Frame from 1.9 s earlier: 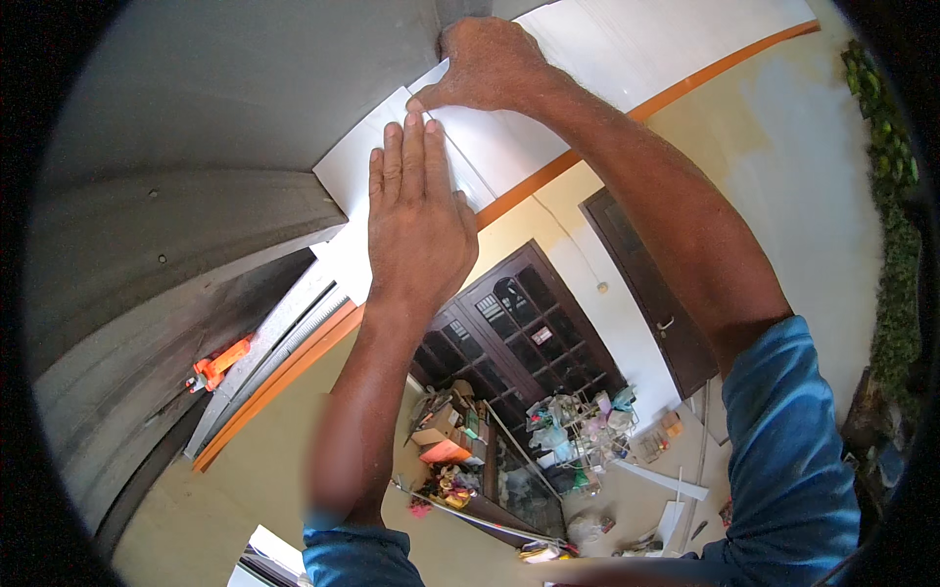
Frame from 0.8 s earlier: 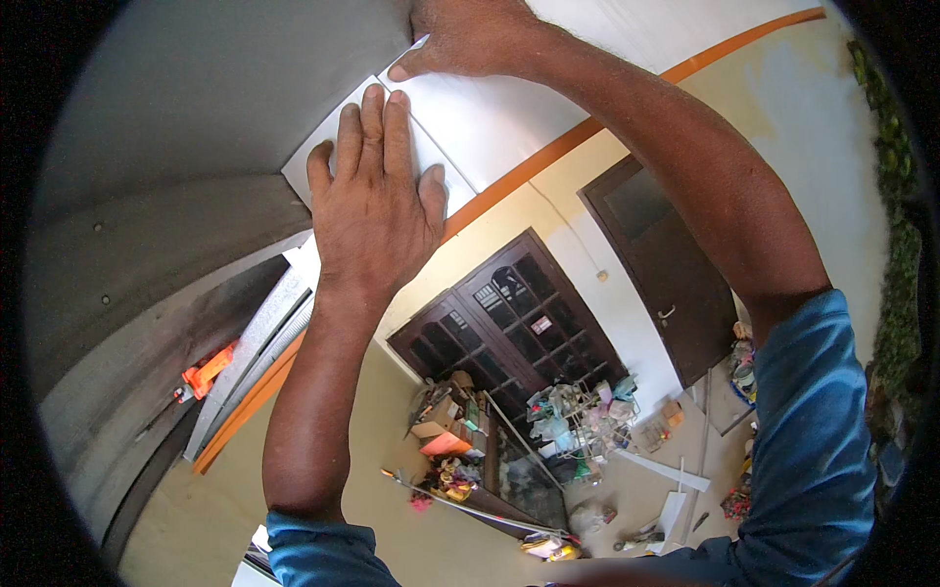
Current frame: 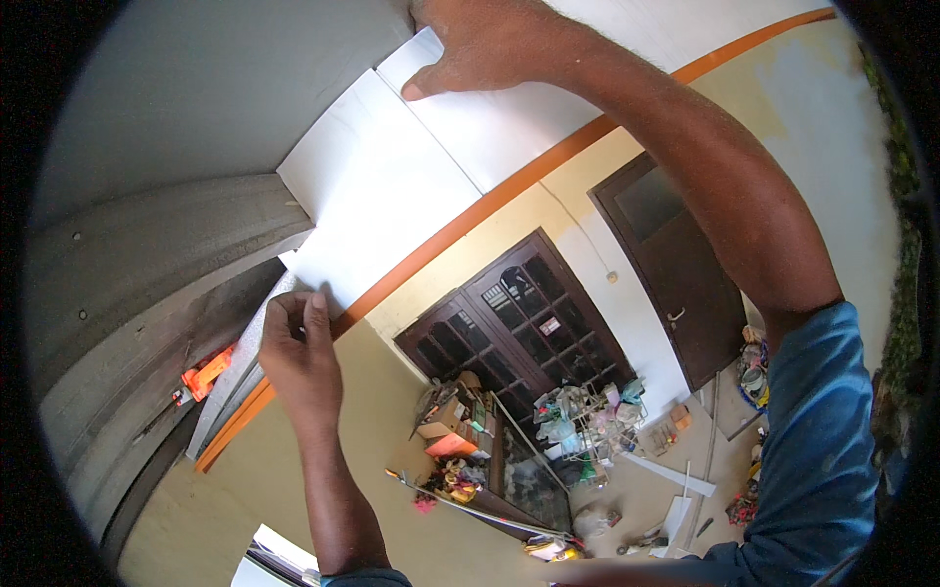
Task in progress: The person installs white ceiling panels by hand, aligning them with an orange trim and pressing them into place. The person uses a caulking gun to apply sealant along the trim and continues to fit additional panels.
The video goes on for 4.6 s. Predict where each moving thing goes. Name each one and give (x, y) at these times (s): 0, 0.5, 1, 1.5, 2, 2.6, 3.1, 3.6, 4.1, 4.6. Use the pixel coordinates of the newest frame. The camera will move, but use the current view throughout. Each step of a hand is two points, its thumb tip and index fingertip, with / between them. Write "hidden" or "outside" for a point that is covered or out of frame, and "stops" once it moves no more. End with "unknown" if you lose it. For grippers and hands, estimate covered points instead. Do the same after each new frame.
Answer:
left hand: (316, 295)/(311, 304) (308, 287)/(320, 304) (317, 298)/(325, 302) (313, 286)/(322, 295) (312, 289)/(317, 292) (317, 290)/(327, 305) (320, 283)/(327, 306) (318, 283)/(320, 313) (322, 280)/(325, 319) (322, 282)/(331, 310)
right hand: (434, 83)/(451, 44) (431, 73)/(449, 43) (427, 75)/(448, 44) (429, 86)/(456, 45) (423, 85)/(451, 42) (432, 81)/(454, 58) (424, 75)/(445, 40) (431, 123)/(449, 45) (408, 98)/(443, 31) (402, 88)/(446, 33)

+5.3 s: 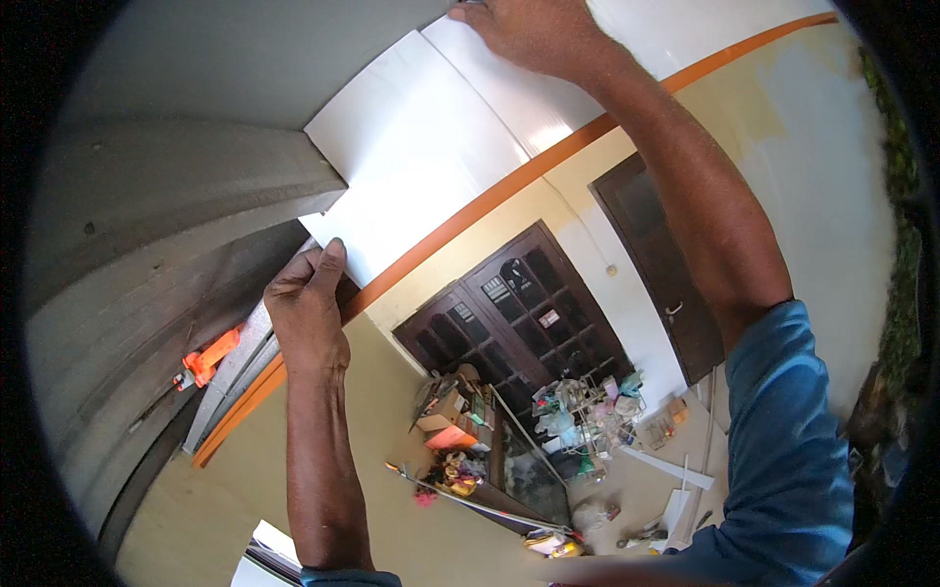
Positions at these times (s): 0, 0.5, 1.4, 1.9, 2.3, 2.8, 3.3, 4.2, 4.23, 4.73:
left hand: (336, 245)/(346, 264) (343, 243)/(352, 272) (342, 241)/(348, 281) (452, 143)/(421, 77) (457, 122)/(419, 58) (333, 261)/(329, 261) (340, 255)/(357, 264) (343, 259)/(356, 293) (343, 259)/(355, 293) (350, 255)/(354, 291)
right hand: (466, 11)/(483, 12) (447, 54)/(475, 23) (470, 19)/(491, 2) (469, 16)/(484, 11) (465, 18)/(478, 12) (465, 16)/(479, 2) (462, 23)/(480, 13) (470, 67)/(497, 13) (471, 60)/(497, 11) (474, 12)/outside

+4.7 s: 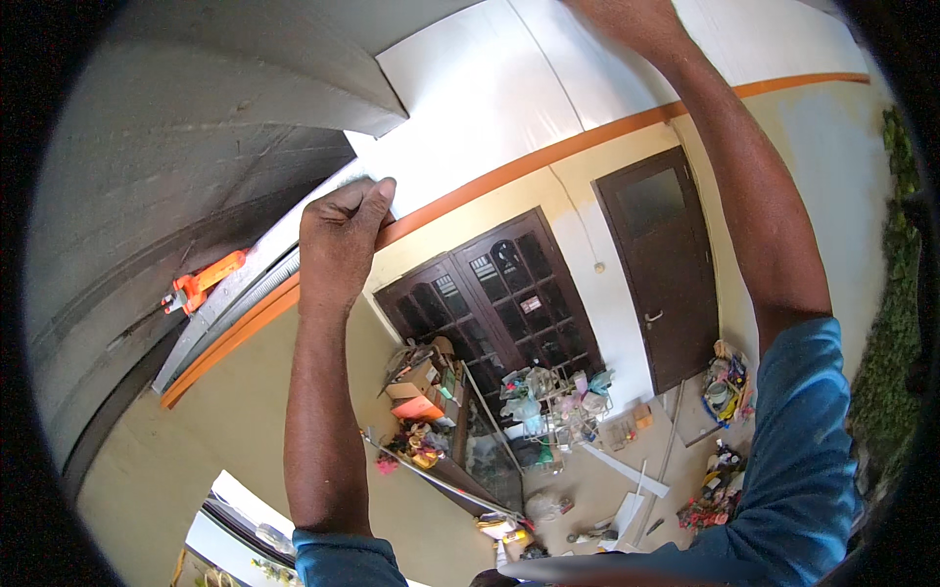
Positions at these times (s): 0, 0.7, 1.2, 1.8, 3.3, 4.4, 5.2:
notched white ceiling panel: (473, 103) (446, 125) (445, 128) (448, 133) (450, 114) (459, 131) (435, 157)
left hand: (388, 187)/(382, 225) (386, 194)/(389, 204) (393, 209)/(389, 210) (418, 235)/(370, 158) (413, 217)/(382, 144) (401, 221)/(353, 150) (416, 425)/(410, 399)
right hand: outside (501, 157)/(475, 113) (504, 160)/(479, 112) (494, 197)/(491, 109) (499, 178)/(500, 49) (585, 200)/(597, 103) (530, 157)/(560, 124)

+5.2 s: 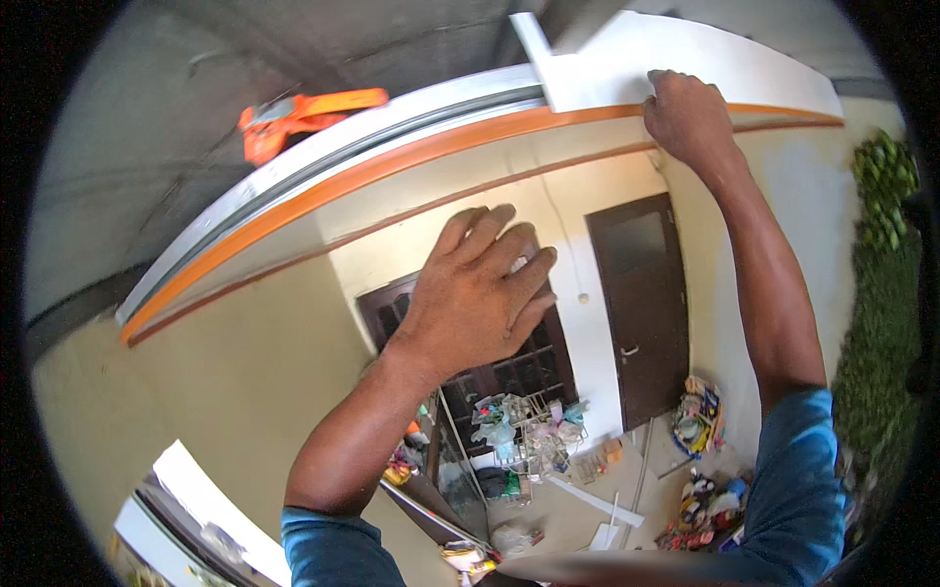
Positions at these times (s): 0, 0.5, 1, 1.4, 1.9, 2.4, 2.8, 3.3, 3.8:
orange caulking gun with sealant tube: (301, 117) (289, 128) (256, 148) (351, 339) (493, 403) (514, 406) (563, 399) (574, 377) (564, 376)
left hand: (537, 302)/(546, 259) (235, 186)/(284, 173) (196, 143)/(247, 120) (319, 309)/(355, 283) (529, 456)/(523, 424) (539, 466)/(535, 433) (572, 456)/(565, 430) (594, 428)/(579, 412) (589, 426)/(575, 409)
right hand: (639, 103)/(655, 92) (252, 154)/(271, 128) (269, 182)/(261, 141) (497, 429)/(462, 431) (566, 319)/(547, 292) (558, 306)/(535, 288) (633, 288)/(605, 284) (692, 56)/(671, 43) (656, 20)/(633, 9)

